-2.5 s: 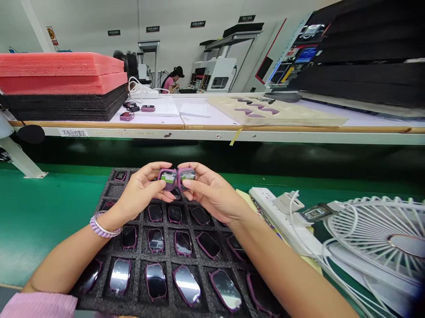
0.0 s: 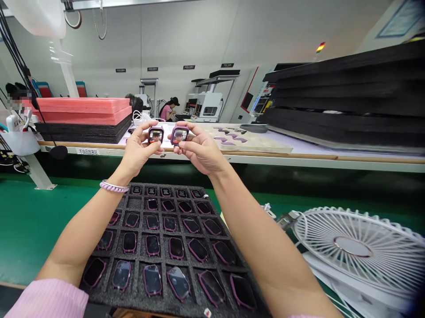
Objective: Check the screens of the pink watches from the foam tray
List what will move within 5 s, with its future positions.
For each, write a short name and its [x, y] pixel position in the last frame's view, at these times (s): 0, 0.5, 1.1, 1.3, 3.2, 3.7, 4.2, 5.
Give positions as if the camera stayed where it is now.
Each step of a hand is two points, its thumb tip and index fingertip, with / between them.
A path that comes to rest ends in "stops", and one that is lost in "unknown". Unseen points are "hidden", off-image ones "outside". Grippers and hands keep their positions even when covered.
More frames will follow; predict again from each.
pink smartwatch: [156, 136] [156, 133] [157, 145] [157, 152] hidden [158, 194] stops
pink smartwatch: [179, 135] [183, 134] [180, 146] [179, 152] [183, 185] [178, 192] [176, 194] [175, 196]
left hand: [163, 144]/[157, 123] [163, 143]/[157, 119] [165, 150]/[158, 134] [164, 156]/[159, 141] unknown
right hand: [177, 147]/[177, 125] [186, 148]/[180, 122] [181, 150]/[177, 136] [179, 158]/[175, 142] [191, 175]/[178, 176] [178, 199]/[175, 182] [177, 203]/[174, 187] [175, 205]/[174, 189]

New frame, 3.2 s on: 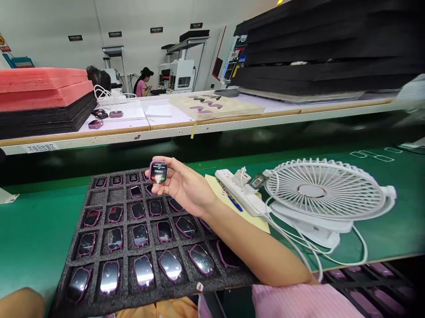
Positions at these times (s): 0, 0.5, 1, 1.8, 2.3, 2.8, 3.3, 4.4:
pink smartwatch: [158, 171] [155, 178] [154, 181] [154, 183] [154, 184] [154, 184] [155, 184] [158, 184]
right hand: [164, 158]/[152, 161] [157, 187]/[152, 168] [156, 191]/[152, 173] [155, 193]/[152, 175] [155, 192]/[152, 175] [155, 192]/[151, 176] [153, 186]/[153, 176] [153, 182]/[156, 177]

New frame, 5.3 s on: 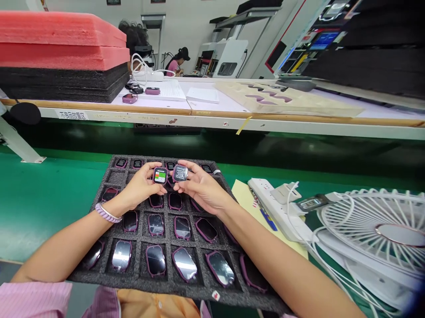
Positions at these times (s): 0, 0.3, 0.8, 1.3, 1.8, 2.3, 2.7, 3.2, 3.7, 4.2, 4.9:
pink smartwatch: [160, 176] [142, 174] [112, 173] [117, 176] stops
pink smartwatch: [181, 173] [161, 177] [132, 176] [133, 179] [133, 179] [133, 179] hidden hidden hidden hidden hidden
pink smartwatch: hidden hidden hidden hidden [153, 181] [153, 181] [155, 176] [157, 169] [152, 176] stops
pink smartwatch: [172, 182] [172, 182] [172, 182] [172, 182] [172, 182] [172, 182] [170, 182] [173, 172] [165, 181] stops
left hand: [163, 188]/[161, 166] [138, 172]/[144, 163] [115, 184]/[116, 164] [118, 183]/[121, 166] [116, 182]/[119, 166] [119, 180]/[116, 163] [161, 183]/[156, 180] [164, 166]/[160, 164] [156, 180]/[157, 172] stops
right hand: [177, 185]/[177, 162] [159, 189]/[157, 168] [130, 184]/[129, 173] [132, 181]/[120, 170] [151, 175]/[137, 167] [171, 169]/[168, 169] [170, 184]/[173, 182] [170, 170]/[168, 171] [167, 184]/[161, 174] [169, 185]/[161, 175] [171, 187]/[162, 174]

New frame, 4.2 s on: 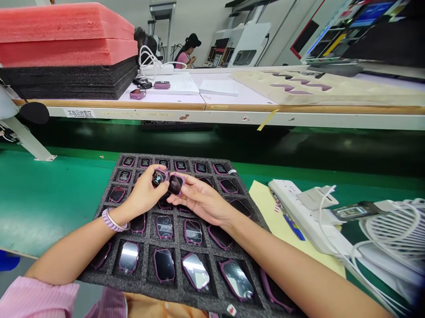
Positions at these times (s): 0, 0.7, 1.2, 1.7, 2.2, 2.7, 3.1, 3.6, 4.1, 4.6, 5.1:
pink smartwatch: [159, 178] [159, 179] [159, 179] [160, 179] [159, 179] [160, 179] [161, 176] [165, 178] stops
pink smartwatch: [175, 184] [178, 185] [179, 184] [179, 184] [179, 184] [179, 184] [181, 181] [187, 180] stops
left hand: [165, 182]/[164, 169] [166, 183]/[167, 171] [168, 182]/[167, 170] [169, 182]/[168, 170] [169, 182]/[167, 169] [169, 183]/[168, 170] [169, 175]/[165, 167] [168, 177]/[166, 167] [172, 185]/[168, 171] [172, 184]/[168, 173] [172, 189]/[170, 172]
right hand: [180, 187]/[171, 176] [182, 190]/[173, 175] [184, 189]/[173, 175] [184, 189]/[174, 176] [184, 188]/[173, 175] [184, 190]/[173, 176] [186, 182]/[175, 173] [189, 184]/[181, 171] [185, 186]/[179, 173] [186, 189]/[179, 175] [182, 191]/[180, 174]

